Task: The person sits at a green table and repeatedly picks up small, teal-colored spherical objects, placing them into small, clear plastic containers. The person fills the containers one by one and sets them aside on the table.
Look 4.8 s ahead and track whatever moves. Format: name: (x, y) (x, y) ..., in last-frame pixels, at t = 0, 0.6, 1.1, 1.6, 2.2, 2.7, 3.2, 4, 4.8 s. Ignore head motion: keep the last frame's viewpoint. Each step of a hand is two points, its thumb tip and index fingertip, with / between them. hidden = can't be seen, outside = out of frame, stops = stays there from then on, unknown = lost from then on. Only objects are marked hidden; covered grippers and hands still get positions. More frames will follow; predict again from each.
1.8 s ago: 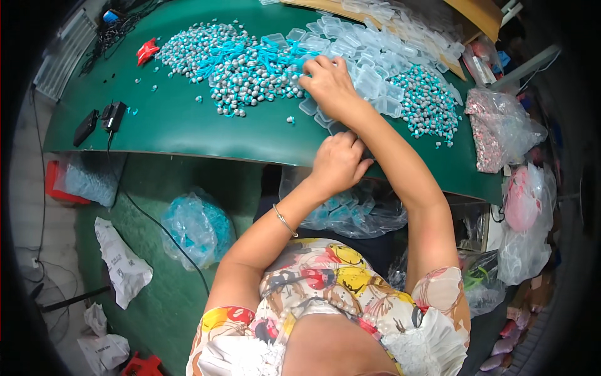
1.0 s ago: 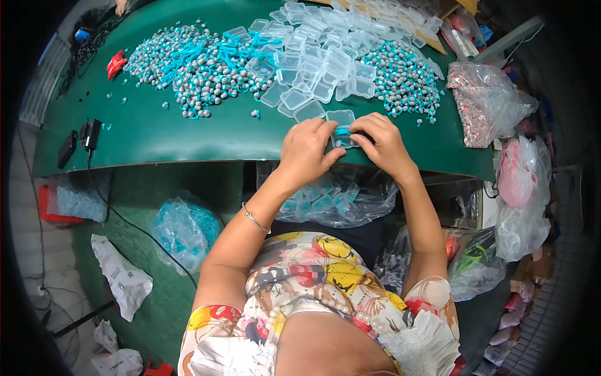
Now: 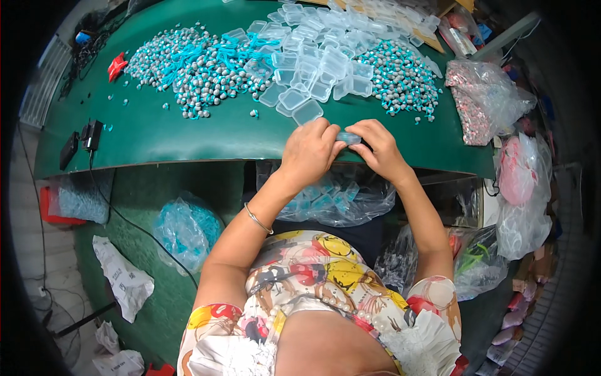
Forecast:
clear hinged plastic container: (347, 138) (320, 145) hidden hidden hidden hidden hidden hidden hidden
clear hinged plastic container: (300, 105) (300, 105) (300, 105) (306, 120) (322, 130) stops
teal cord bundle: hidden hidden hidden hidden hidden hidden hidden (271, 56) (332, 134)
teal and grey earplug: (254, 113) (254, 113) (256, 115) (260, 115) (284, 129) (312, 136) (318, 144) stops
left hand: (341, 146)/(338, 130) (330, 167)/(328, 162) (256, 123)/(251, 112) (257, 116)/(256, 110) (281, 130)/(280, 122) (309, 138)/(307, 131) (319, 146)/(316, 139) (326, 153)/(318, 130) (322, 155)/(315, 130)
right hand: (351, 147)/(351, 131) (310, 129)/(307, 116) (327, 178)/(327, 169) (312, 121)/(306, 110) (384, 107)/(384, 102) (378, 111)/(377, 105) (336, 144)/(334, 138) (273, 65)/(271, 53) (345, 139)/(340, 129)

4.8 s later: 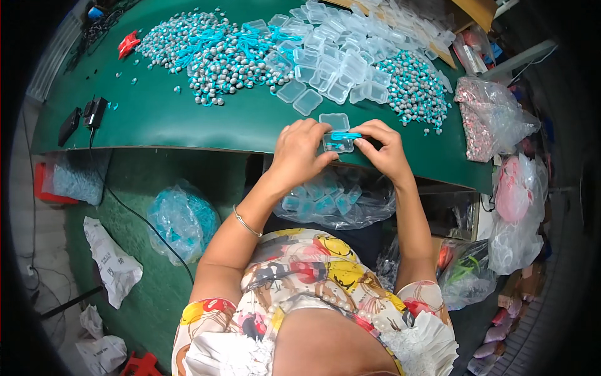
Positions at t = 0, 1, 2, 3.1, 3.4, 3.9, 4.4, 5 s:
clear hinged plastic container: (336, 133) (336, 134) (332, 147) hidden hidden hidden hidden hidden
clear hinged plastic container: (300, 97) (300, 97) (300, 97) (331, 127) stops
teal and grey earplug: hidden hidden hidden hidden (270, 94) (291, 108) (320, 129) (323, 131)
left hand: (333, 156)/(329, 130) (333, 156)/(329, 130) (325, 150)/(321, 144) (271, 96)/(266, 93) (269, 93)/(264, 90) (288, 108)/(287, 100) (317, 132)/(315, 123) (320, 134)/(319, 127)
right hand: (357, 142)/(353, 133) (353, 141)/(349, 133) (333, 152)/(329, 145) (342, 127)/(350, 114) (390, 106)/(394, 100) (386, 102)/(391, 99) (389, 114)/(390, 109) (388, 115)/(389, 110)

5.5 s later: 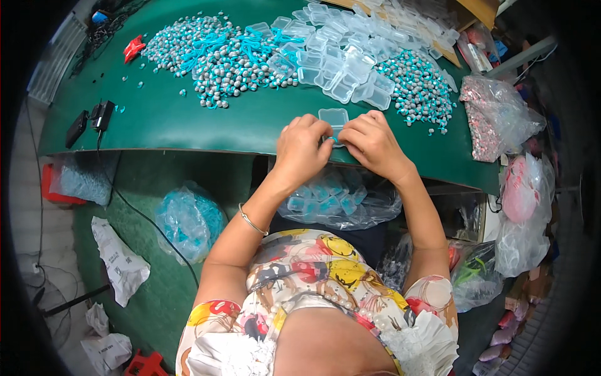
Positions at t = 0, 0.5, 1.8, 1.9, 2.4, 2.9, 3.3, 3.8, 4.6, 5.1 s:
clear hinged plastic container: (334, 125) (334, 128) (322, 127) (322, 127) (322, 125) (322, 125) (323, 125) (326, 127) (336, 151) hidden
teal cord bundle: hidden hidden (328, 119) (323, 123) (325, 130) (323, 133) (326, 134) (326, 135) (337, 150) hidden
left hand: (330, 140)/(328, 136) (330, 148)/(329, 128) (320, 147)/(314, 125) (321, 148)/(315, 124) (321, 147)/(314, 124) (320, 146)/(315, 126) (320, 148)/(314, 128) (320, 147)/(314, 121) (330, 153)/(321, 150) (311, 130)/(310, 121)
right hand: (348, 143)/(344, 139) (346, 116)/(339, 111) (336, 123)/(329, 113) (332, 127)/(325, 117) (341, 134)/(337, 125) (334, 136)/(332, 129) (341, 133)/(340, 125) (332, 120)/(336, 108) (336, 104)/(333, 95) (361, 87)/(353, 81)

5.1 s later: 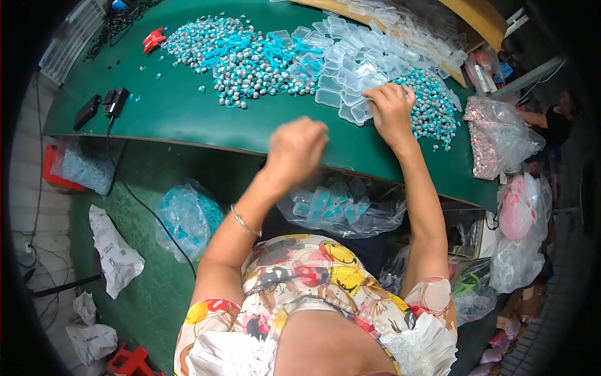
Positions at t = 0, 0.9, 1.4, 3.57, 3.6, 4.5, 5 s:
clear hinged plastic container: (356, 112) (333, 142) (333, 142) (336, 138) stops
teal and grey earplug: hidden hidden (309, 130) hidden hidden (332, 152) (333, 152)
left hand: (324, 138)/(323, 129) (306, 69)/(303, 67) (306, 131)/(304, 126) (332, 153)/(329, 147) (332, 153)/(329, 147) (333, 162)/(330, 140) (333, 163)/(331, 140)
right hand: (372, 101)/(366, 95) (384, 132)/(385, 128) (402, 123)/(405, 119) (344, 154)/(343, 147) (343, 154)/(343, 147) (324, 73)/(319, 67) (318, 57)/(314, 56)

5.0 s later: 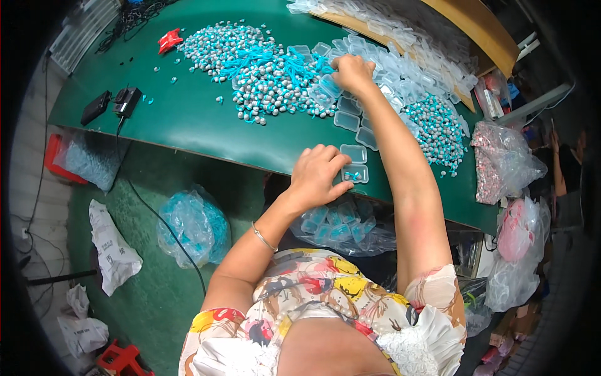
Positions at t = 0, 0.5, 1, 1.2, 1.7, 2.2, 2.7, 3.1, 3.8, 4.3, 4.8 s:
clear hinged plastic container: (354, 164) (354, 164) (350, 163) (352, 162) (352, 163) (354, 171) (356, 173) (357, 179) hidden hidden hidden
clear hinged plastic container: (367, 134) (367, 134) (367, 134) (367, 134) (367, 134) (367, 134) (367, 134) (367, 134) (363, 157) stops
teal cord bundle: (329, 68) (362, 140) (349, 170) (351, 171) (353, 171) (355, 174) hidden hidden hidden hidden hidden
left hand: (348, 185)/(347, 163) (348, 185)/(348, 163) (347, 184)/(344, 160) (347, 185)/(345, 161) (347, 184)/(345, 162) (348, 182)/(353, 150) (350, 179)/(349, 164) (351, 184)/(345, 176) (318, 116)/(316, 111) (313, 133)/(315, 130) (317, 140)/(319, 128)
right hand: (338, 76)/(334, 74) (370, 150)/(369, 137) (359, 172)/(359, 164) (362, 173)/(362, 166) (362, 156)/(360, 144) (366, 168)/(368, 157) (363, 183)/(363, 167) (362, 173)/(359, 167) (366, 177)/(365, 173) (405, 165)/(406, 163) (416, 157)/(418, 153)

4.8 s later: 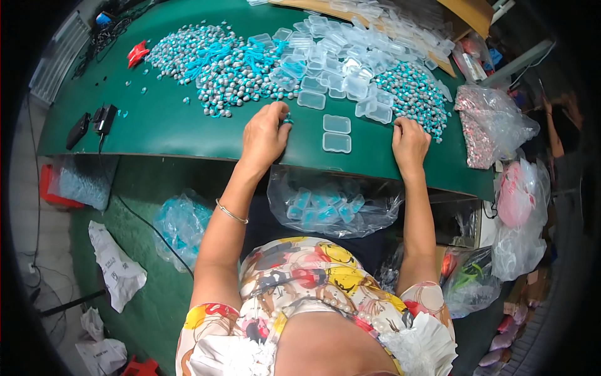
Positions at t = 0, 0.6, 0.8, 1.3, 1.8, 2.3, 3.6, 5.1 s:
teal cord bundle: hidden hidden hidden hidden hidden (284, 56) (328, 141) (328, 144)
teal and grey earplug: (286, 118) (314, 135) (324, 140) (330, 143) (322, 145) (323, 145) hidden hidden
teal and grey earplug: hidden (356, 143) (344, 141) (338, 144) (329, 146) (331, 147) hidden hidden
left hand: (286, 124)/(285, 111) (320, 141)/(319, 133) (329, 144)/(328, 138) (328, 153)/(329, 130) (320, 156)/(319, 135) (323, 155)/(320, 135) (321, 155)/(318, 135) (321, 157)/(319, 127)
right hand: (395, 127)/(396, 122) (357, 147)/(356, 139) (344, 146)/(344, 138) (344, 139)/(344, 132) (289, 70)/(288, 62) (287, 59)/(283, 53) (343, 135)/(341, 128) (337, 129)/(340, 119)

